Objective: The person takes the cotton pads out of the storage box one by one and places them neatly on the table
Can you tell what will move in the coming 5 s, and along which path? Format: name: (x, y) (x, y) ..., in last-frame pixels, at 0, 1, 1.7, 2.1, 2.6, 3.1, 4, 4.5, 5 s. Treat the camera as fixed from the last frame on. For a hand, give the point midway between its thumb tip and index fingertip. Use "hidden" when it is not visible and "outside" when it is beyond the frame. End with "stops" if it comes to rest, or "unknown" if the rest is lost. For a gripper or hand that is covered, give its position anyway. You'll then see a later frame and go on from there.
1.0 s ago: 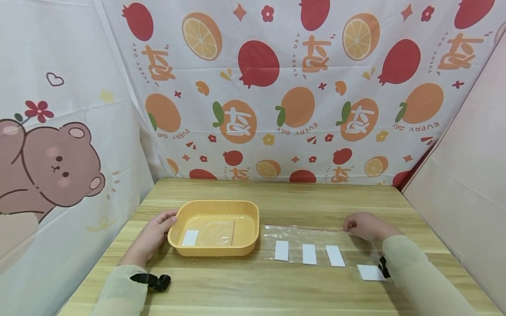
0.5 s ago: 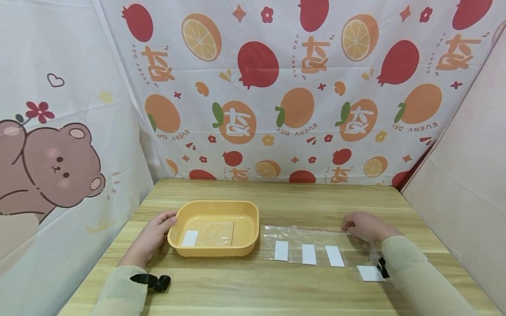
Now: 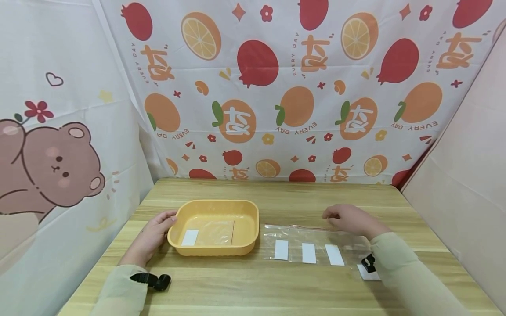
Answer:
clear zip bag with white cotton pad: (207, 233) (207, 233) (207, 233) (207, 233) (203, 234) (202, 234) (203, 232) (209, 222) (238, 216)
right hand: (313, 221) (253, 218) (213, 223) (206, 220) (202, 225) (207, 218) (199, 231) (208, 212) (231, 200)

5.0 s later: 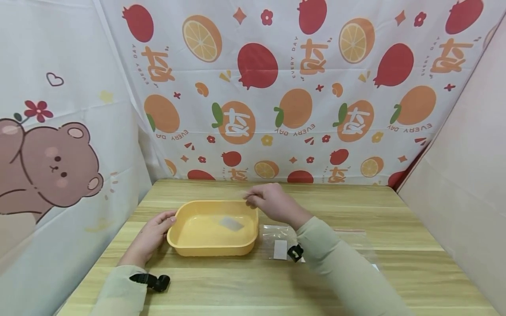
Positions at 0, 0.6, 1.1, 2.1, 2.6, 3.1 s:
clear zip bag with white cotton pad: (239, 216) (292, 218) (340, 225) (420, 261) (397, 252) (392, 251)
right hand: (232, 200) (286, 203) (333, 212) (399, 238) (370, 233) (361, 230)

